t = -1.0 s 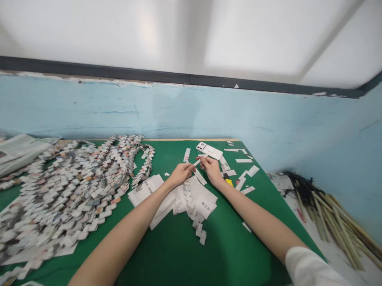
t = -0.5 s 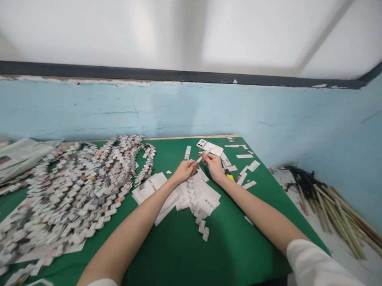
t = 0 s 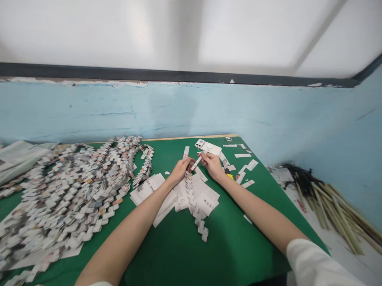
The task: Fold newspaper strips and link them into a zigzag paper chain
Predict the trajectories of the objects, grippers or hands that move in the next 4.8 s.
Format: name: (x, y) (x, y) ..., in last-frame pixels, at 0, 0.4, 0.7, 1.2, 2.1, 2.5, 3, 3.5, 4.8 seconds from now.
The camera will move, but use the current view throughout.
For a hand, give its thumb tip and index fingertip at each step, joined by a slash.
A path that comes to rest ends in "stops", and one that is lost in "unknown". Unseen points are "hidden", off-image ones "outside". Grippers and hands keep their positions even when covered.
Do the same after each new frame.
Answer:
left hand: (192, 157)/(195, 165) (198, 163)/(197, 172) (197, 163)/(197, 170) (194, 161)/(195, 170) (194, 160)/(193, 170) (194, 160)/(192, 170) (191, 157)/(191, 167) (188, 155)/(189, 165) (191, 157)/(188, 163)
right hand: (203, 152)/(199, 156) (213, 146)/(208, 149) (195, 157)/(196, 165) (198, 163)/(188, 156) (196, 155)/(199, 165) (197, 155)/(200, 165) (199, 154)/(197, 165) (197, 157)/(196, 168) (192, 164)/(195, 173)

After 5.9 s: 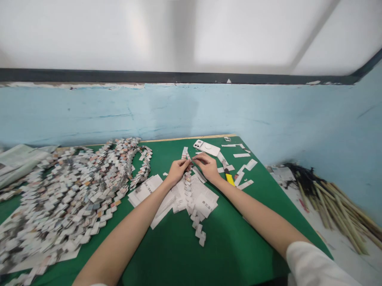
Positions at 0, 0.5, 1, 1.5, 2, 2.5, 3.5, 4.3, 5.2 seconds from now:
narrow folded newspaper strip: (189, 156) (189, 156) (188, 156) (190, 155) (185, 157) (186, 158) (183, 154) (181, 152) (191, 161)
left hand: (191, 159)/(191, 167) (187, 156)/(189, 163) (188, 157)/(189, 165) (190, 158)/(189, 163) (188, 157)/(187, 162) (191, 159)/(189, 164) (189, 159)/(187, 162) (186, 156)/(187, 159) (193, 161)/(192, 167)

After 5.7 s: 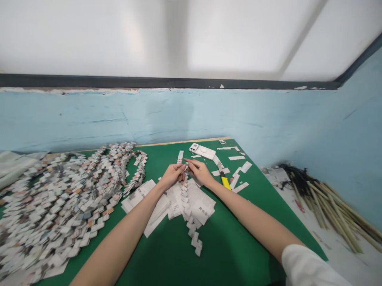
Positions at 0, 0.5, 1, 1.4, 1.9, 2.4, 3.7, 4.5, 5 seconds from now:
narrow folded newspaper strip: (186, 165) (185, 165) (187, 166) (187, 167) (187, 166) (187, 167) (183, 168) (185, 167) (175, 162)
short zigzag paper chain: (187, 213) (187, 213) (187, 213) (187, 214) (187, 214) (188, 213) (188, 213) (186, 212) (181, 204)
left hand: (187, 165)/(188, 172) (187, 165)/(187, 172) (189, 166)/(189, 171) (189, 167)/(189, 172) (188, 166)/(188, 170) (189, 166)/(188, 170) (187, 172)/(186, 166) (186, 172)/(184, 170) (176, 158)/(176, 160)
right hand: (189, 163)/(183, 160) (188, 166)/(181, 163) (188, 164)/(189, 169) (188, 164)/(189, 170) (189, 164)/(190, 168) (188, 167)/(189, 170) (184, 171)/(186, 172) (190, 161)/(192, 164) (187, 166)/(185, 164)

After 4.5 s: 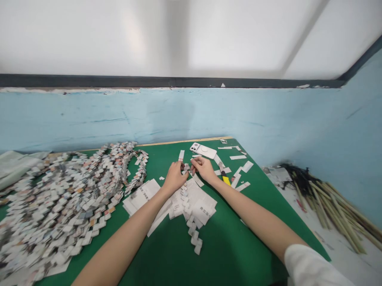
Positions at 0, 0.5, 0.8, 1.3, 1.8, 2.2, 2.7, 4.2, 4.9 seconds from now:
narrow folded newspaper strip: (186, 167) (176, 161) (179, 162) (184, 165) (185, 165) (185, 165) (186, 165) (189, 167) (189, 167)
short zigzag paper chain: (187, 211) (182, 203) (184, 204) (192, 208) (192, 208) (193, 209) (193, 209) (194, 211) (194, 212)
left hand: (187, 171)/(185, 169) (177, 157)/(177, 160) (181, 161)/(182, 160) (184, 165)/(182, 163) (184, 166)/(182, 165) (185, 166)/(182, 165) (187, 167)/(183, 165) (188, 169)/(189, 165) (188, 169)/(190, 165)
right hand: (191, 160)/(193, 164) (188, 165)/(186, 163) (187, 167)/(186, 166) (186, 171)/(188, 171) (189, 167)/(188, 170) (189, 167)/(188, 170) (189, 167)/(189, 170) (190, 167)/(193, 171) (192, 165)/(194, 169)

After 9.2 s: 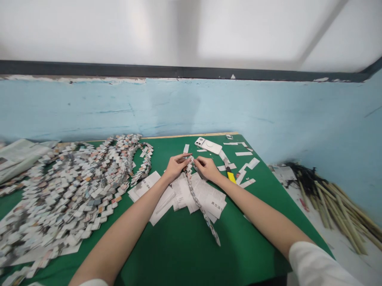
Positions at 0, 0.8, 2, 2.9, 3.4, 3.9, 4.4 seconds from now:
short zigzag paper chain: (199, 203) (199, 205) (195, 206) (185, 194) (189, 196) (188, 201) (188, 201)
rectangular newspaper piece: (202, 191) (202, 191) (202, 191) (196, 184) (193, 155) (191, 152) (194, 157)
left hand: (192, 160)/(192, 155) (193, 160)/(188, 160) (192, 160)/(191, 159) (181, 151)/(180, 153) (185, 154)/(182, 150) (184, 153)/(184, 151) (187, 158)/(186, 156)
right hand: (194, 160)/(198, 168) (195, 160)/(195, 166) (193, 161)/(193, 158) (191, 166)/(194, 167) (203, 151)/(204, 145) (203, 151)/(204, 151) (204, 154)/(202, 153)

